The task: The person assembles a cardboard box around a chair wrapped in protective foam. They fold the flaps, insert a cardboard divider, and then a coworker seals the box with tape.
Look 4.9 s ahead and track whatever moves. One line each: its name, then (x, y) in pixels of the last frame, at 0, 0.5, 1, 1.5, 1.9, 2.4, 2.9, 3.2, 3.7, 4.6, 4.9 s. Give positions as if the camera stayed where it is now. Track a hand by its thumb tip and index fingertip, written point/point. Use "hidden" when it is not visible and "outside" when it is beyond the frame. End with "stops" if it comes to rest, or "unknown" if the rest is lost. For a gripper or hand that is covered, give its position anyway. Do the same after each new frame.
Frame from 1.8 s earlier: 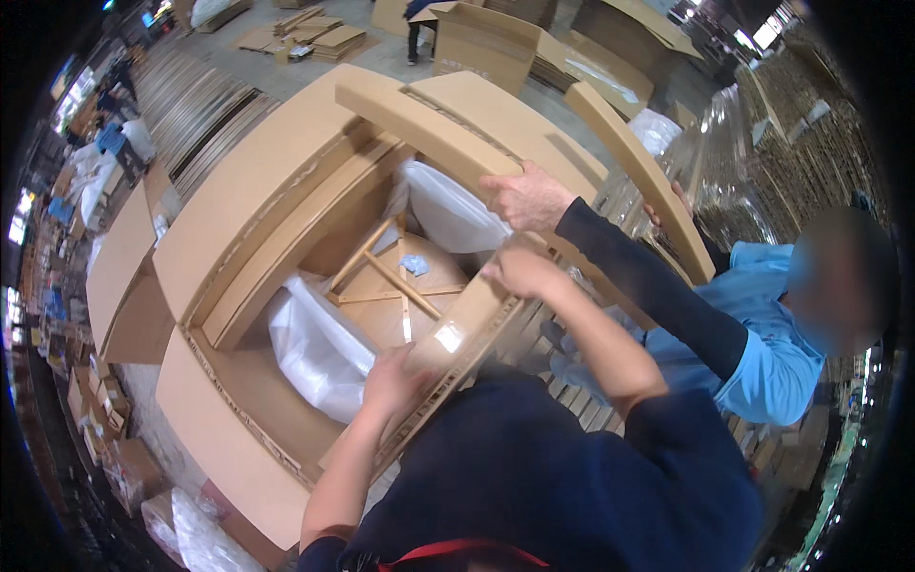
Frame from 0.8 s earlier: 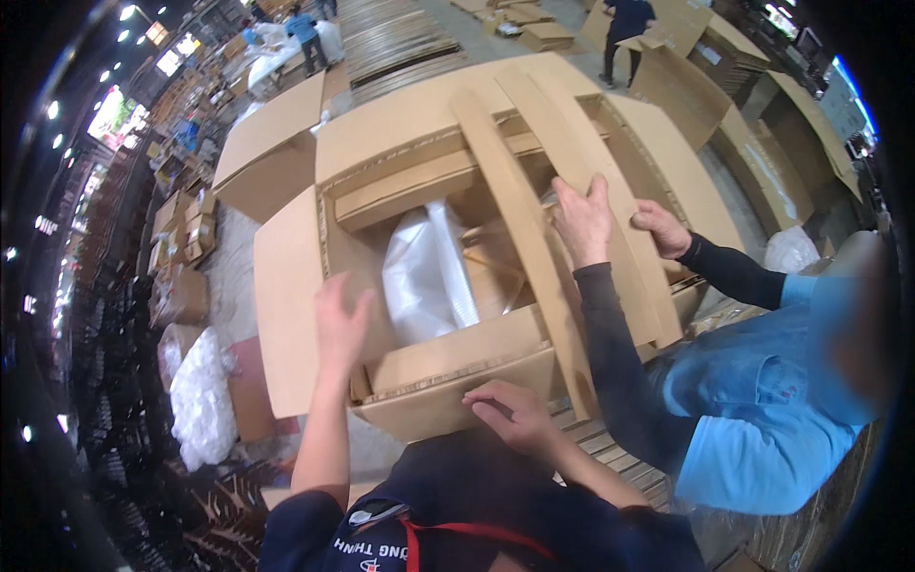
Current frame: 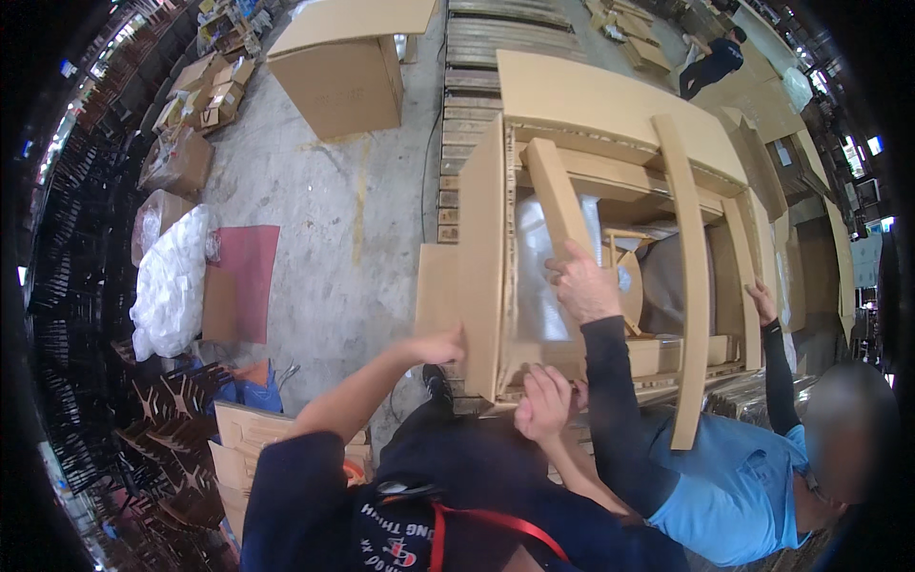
large cardboard box: (608, 265) (598, 273) (595, 264) (595, 264) (601, 286) (595, 293) (602, 281) (602, 298) (603, 328) (634, 315) (634, 315)
left hand: (466, 360)/(475, 342) (495, 366)/(504, 352) (481, 345)/(479, 341) (579, 68)/(561, 58) (627, 179)/(654, 156) (622, 178)/(646, 162) (605, 167)/(635, 160) (547, 153)/(577, 149) (502, 173)/(527, 186) (644, 203)/(686, 244) (657, 191)/(694, 242)
right hand: (521, 397)/(526, 376) (517, 412)/(524, 397) (524, 382)/(528, 374) (523, 391)/(520, 393) (513, 433)/(548, 431) (533, 233)/(544, 236) (538, 194)/(555, 214) (546, 210)/(555, 220) (546, 217)/(551, 230) (518, 175)/(520, 181) (537, 154)/(541, 156)

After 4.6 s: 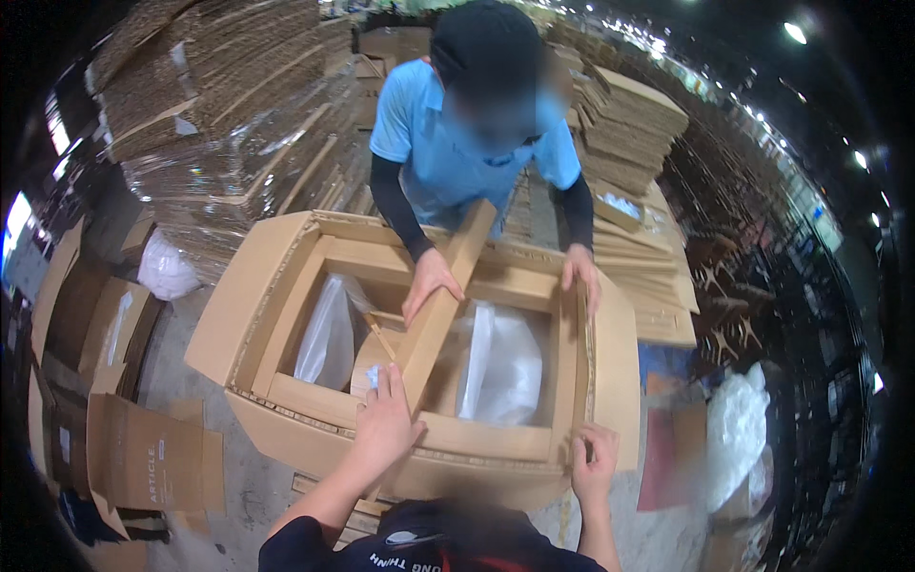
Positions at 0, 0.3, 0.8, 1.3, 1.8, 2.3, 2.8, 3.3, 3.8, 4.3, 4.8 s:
long cardboard strip: (429, 329) (429, 329) (393, 378) (390, 355) (375, 426) (360, 391) (345, 392) (334, 388) (347, 394) (351, 386) (351, 386)
left hand: (422, 421)/(390, 362) (398, 432)/(372, 363) (359, 407)/(345, 387) (364, 435)/(352, 383) (293, 430)/(320, 401) (297, 372)/(265, 351) (304, 376)/(299, 365) (303, 375)/(305, 376) stops
right hand: (577, 440)/(579, 432) (551, 468)/(554, 462) (460, 449)/(459, 441) (479, 445)/(475, 433) (451, 431)/(455, 383) (435, 381)/(431, 367) (405, 387)/(401, 376) (407, 395)/(402, 375) (486, 395)/(493, 369) (501, 397)/(508, 373) (332, 333)/(328, 299)

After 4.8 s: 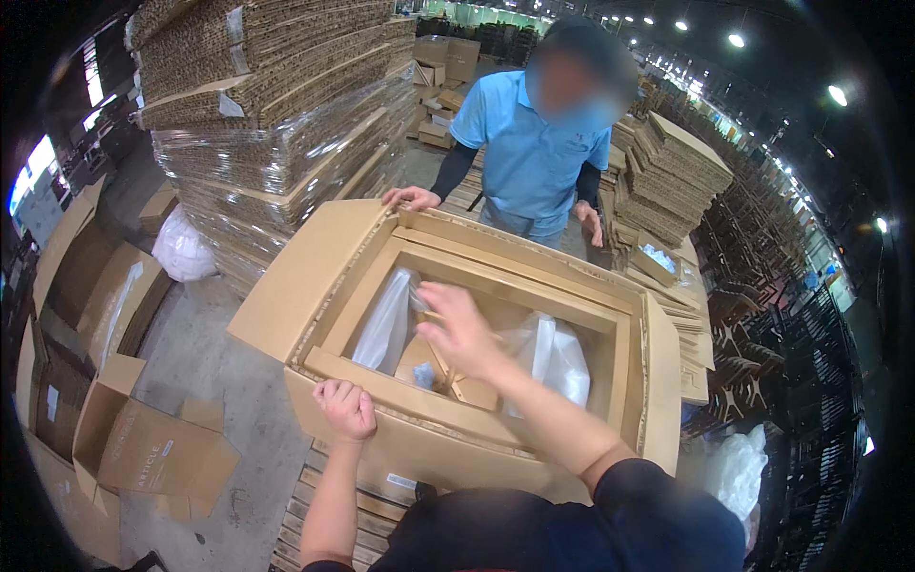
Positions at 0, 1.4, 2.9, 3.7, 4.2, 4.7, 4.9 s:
long cardboard strip: (436, 409) (431, 413) (475, 407) (474, 398) (549, 399) stops
short cardboard strip: (622, 375) (622, 375) (622, 375) (622, 375) (622, 375) (623, 354) (623, 357)
left hand: (368, 393)/(365, 394) (369, 386)/(353, 368) (359, 386)/(357, 385) (361, 386)/(359, 387) (543, 363)/(538, 362) (622, 374)/(608, 389) (623, 379)/(606, 392)
right hand: (412, 349)/(412, 311) (381, 392)/(362, 353) (569, 450)/(564, 416) (565, 444)/(554, 412) (593, 441)/(594, 438) (585, 441)/(581, 439) (588, 450)/(590, 451)

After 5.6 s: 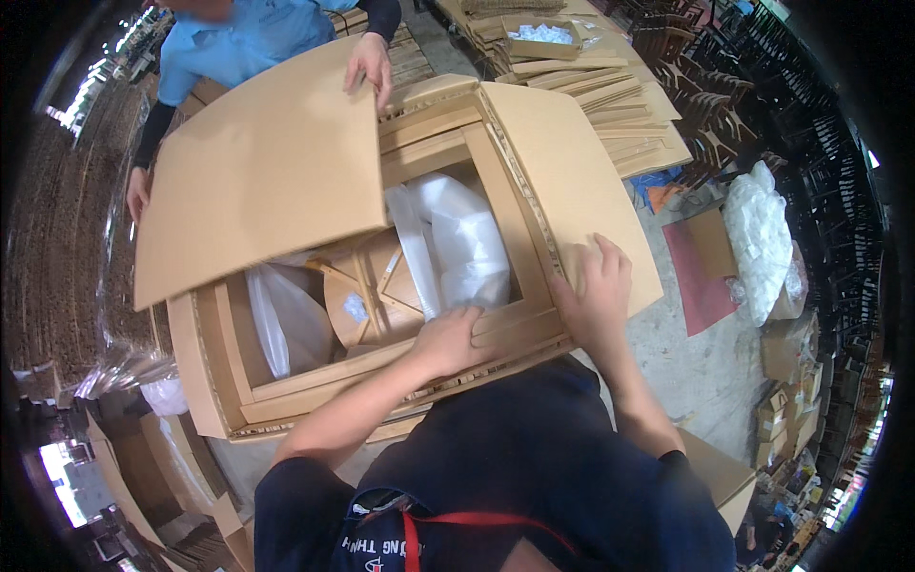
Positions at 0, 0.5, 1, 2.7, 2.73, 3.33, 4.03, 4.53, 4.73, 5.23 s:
large cardboard box: (379, 265) (379, 265) (379, 265) (379, 265) (379, 265) (367, 232) (380, 241) (341, 251) (341, 251) (338, 242)
flat cardboard divider sheet: (265, 172) (265, 172) (330, 287) (374, 247) (369, 250) (289, 247) stops
left hand: (502, 351)/(479, 311) (515, 355)/(488, 343) (322, 323)/(292, 290) (387, 220)/(360, 194) (382, 221)/(354, 196) (396, 222)/(364, 196) (401, 243)/(389, 233) (319, 347)/(316, 342) stops
right hand: (562, 281)/(579, 249) (567, 265)/(584, 241) (570, 243)/(586, 224) (575, 232)/(585, 218) (581, 231)/(589, 218) (616, 252)/(593, 246) (509, 217)/(484, 138) (458, 252)/(432, 214) (468, 256)/(448, 209) (397, 319)/(389, 289)

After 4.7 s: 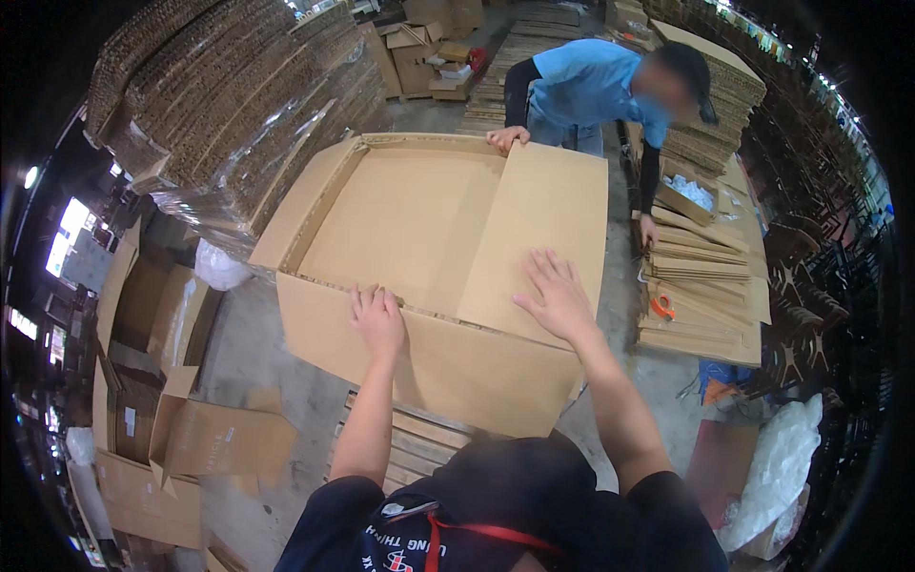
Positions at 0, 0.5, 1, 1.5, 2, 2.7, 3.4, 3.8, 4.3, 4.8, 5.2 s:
large cardboard box: (436, 257) (437, 251) (440, 255) (433, 244) (421, 231) (442, 252) (453, 260) (390, 222) (445, 214) (473, 211) (481, 212)
left hand: (388, 291)/(386, 288) (386, 288)/(384, 286) (390, 281)/(381, 272) (246, 246)/(263, 250) (286, 189)/(301, 183) (390, 246)/(373, 217) (297, 329)/(317, 326) (341, 237)/(305, 207) (436, 195)/(418, 174) (450, 194)/(444, 171) (436, 192)/(437, 170)
right hand: (517, 296)/(524, 259) (445, 305)/(453, 287) (456, 284)/(460, 255) (482, 255)/(486, 248) (487, 248)/(492, 239) (481, 283)/(502, 254) (647, 352)/(653, 357) (547, 445)/(547, 433) (543, 427)/(550, 428) (503, 488)/(504, 488) (648, 320)/(650, 329)

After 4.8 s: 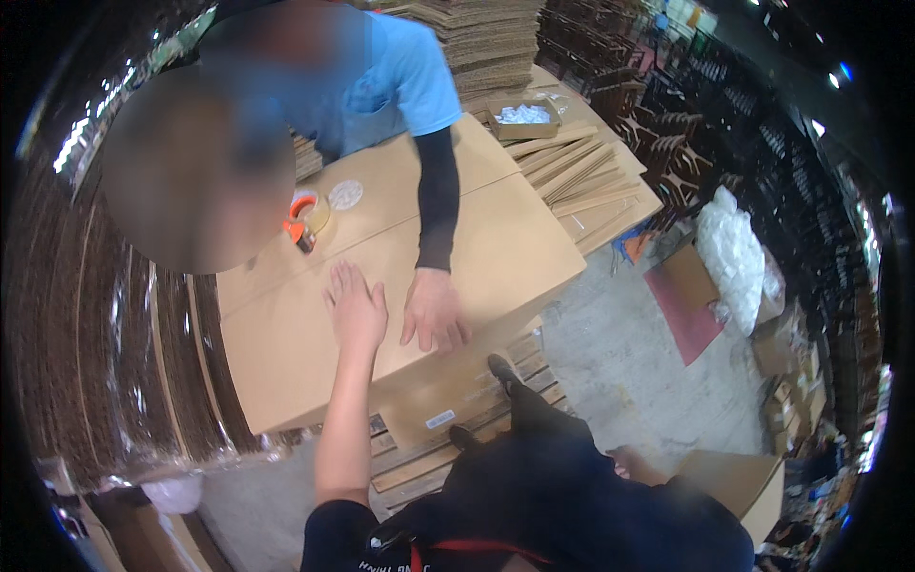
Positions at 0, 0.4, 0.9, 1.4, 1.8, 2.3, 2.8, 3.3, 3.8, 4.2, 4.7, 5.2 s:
large cardboard box: (393, 279) (400, 267) (394, 255) (389, 262) (360, 253) stops
left hand: (379, 283)/(349, 263) (363, 292)/(341, 267) (354, 283)/(337, 261) (351, 292)/(333, 275) (327, 342)/(301, 340) (241, 351)/(208, 358) (225, 318)/(196, 330) (238, 290)/(212, 285) (238, 283)/(212, 279) (228, 277)/(207, 273) (264, 245)/(228, 246) (409, 250)/(363, 228)
right hand: (599, 453)/(597, 452) (598, 256)/(597, 259) (455, 136)/(453, 145) (441, 141)/(453, 146) (505, 183)/(487, 193) (542, 274)/(539, 282) (493, 209)/(506, 180) (484, 195)/(497, 167) (484, 190)/(500, 163) (479, 187)/(495, 160) stops

